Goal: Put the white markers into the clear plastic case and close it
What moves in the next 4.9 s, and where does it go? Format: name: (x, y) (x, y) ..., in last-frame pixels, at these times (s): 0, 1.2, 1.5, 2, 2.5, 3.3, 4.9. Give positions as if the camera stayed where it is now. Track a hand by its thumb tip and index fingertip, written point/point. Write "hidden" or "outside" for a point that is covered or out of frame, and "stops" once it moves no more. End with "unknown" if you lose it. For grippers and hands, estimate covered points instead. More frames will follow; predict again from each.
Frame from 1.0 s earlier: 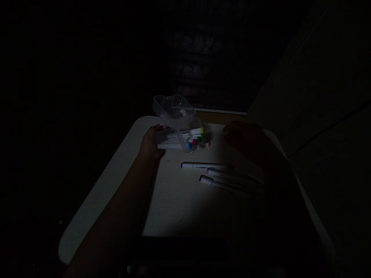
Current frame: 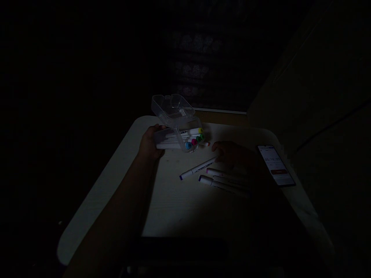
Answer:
white marker with violet ends: (201, 166) (229, 120) (200, 130) (178, 137) stops
white marker with pink-purple ends: (230, 175) (230, 175) (230, 175) (230, 175) (230, 175) (228, 173) (246, 114)
right hand: (219, 159)/(213, 151) (249, 116)/(246, 107) (224, 130)/(220, 128) unknown

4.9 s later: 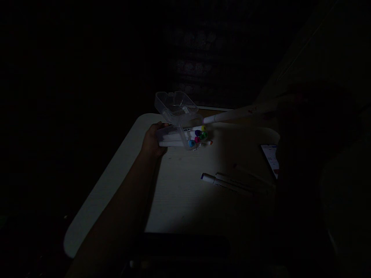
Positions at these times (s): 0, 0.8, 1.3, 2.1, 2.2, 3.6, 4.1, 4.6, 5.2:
white marker with pink-purple ends: (250, 110) (198, 133) (189, 136) (184, 133) (184, 133) (184, 133) hidden hidden hidden
white marker with orange ends: (205, 141) hidden hidden (207, 144) (207, 144) hidden hidden (226, 118) (204, 131)
right hand: (279, 102)/(273, 90) (219, 135)/(213, 133) (211, 140)/(209, 140) (208, 149)/(203, 150) (210, 149)/(203, 149) unknown

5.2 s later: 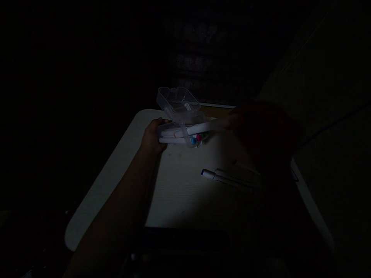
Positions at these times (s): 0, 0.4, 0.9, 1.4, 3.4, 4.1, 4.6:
white marker with orange ends: (205, 127) (187, 134) (182, 137) (176, 135) stops
white marker with red ends: (253, 171) hidden hidden hidden (238, 111) (206, 121) (189, 125)
right hand: (233, 118)/(231, 113) (213, 135)/(207, 133) (206, 140)/(198, 139) (215, 133)/(206, 131) (271, 103)/(262, 94) (229, 123)/(225, 116) (220, 156)/(217, 150)

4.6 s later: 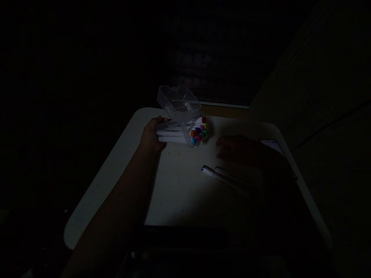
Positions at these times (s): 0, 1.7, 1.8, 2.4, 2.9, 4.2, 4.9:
white marker with pale gray ends: (234, 175) (224, 116) (224, 114) (206, 123) (184, 124) hidden hidden
white marker with dark blue ends: (225, 181) (225, 181) (225, 181) (225, 181) (225, 181) (230, 142) (255, 109)

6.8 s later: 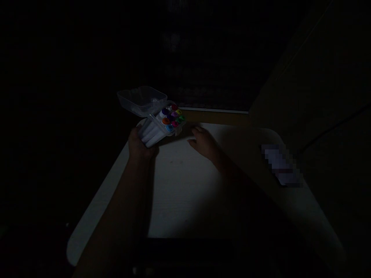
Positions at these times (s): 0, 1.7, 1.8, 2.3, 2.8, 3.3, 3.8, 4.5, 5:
clear plastic case with hinged lid: (157, 123) (208, 127) (210, 129) (210, 130) (210, 128) (208, 127) (205, 128) stops
left hand: (143, 125)/(146, 125) (194, 140)/(197, 133) (199, 148)/(199, 134) (203, 156)/(201, 136) (203, 156)/(203, 137) (203, 155)/(203, 134) (203, 155)/(203, 135) (203, 154)/(202, 135) (204, 155)/(202, 141)
right hand: (190, 140)/(188, 131) (202, 138)/(213, 112) (204, 138)/(215, 111) (212, 134)/(228, 96) (210, 137)/(224, 89) (204, 139)/(202, 110) (203, 137)/(200, 110) (202, 134)/(201, 111) (205, 135)/(205, 110)

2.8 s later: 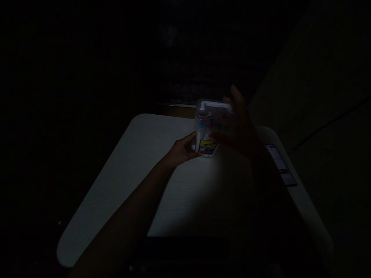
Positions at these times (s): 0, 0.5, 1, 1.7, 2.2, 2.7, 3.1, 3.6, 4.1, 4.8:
right hand: (211, 138)/(226, 90) (206, 140)/(204, 111) (204, 137)/(202, 111) (203, 135)/(203, 112) (206, 135)/(207, 111) (206, 137)/(207, 110) (206, 137)/(207, 113) (208, 129)/(206, 113) stops

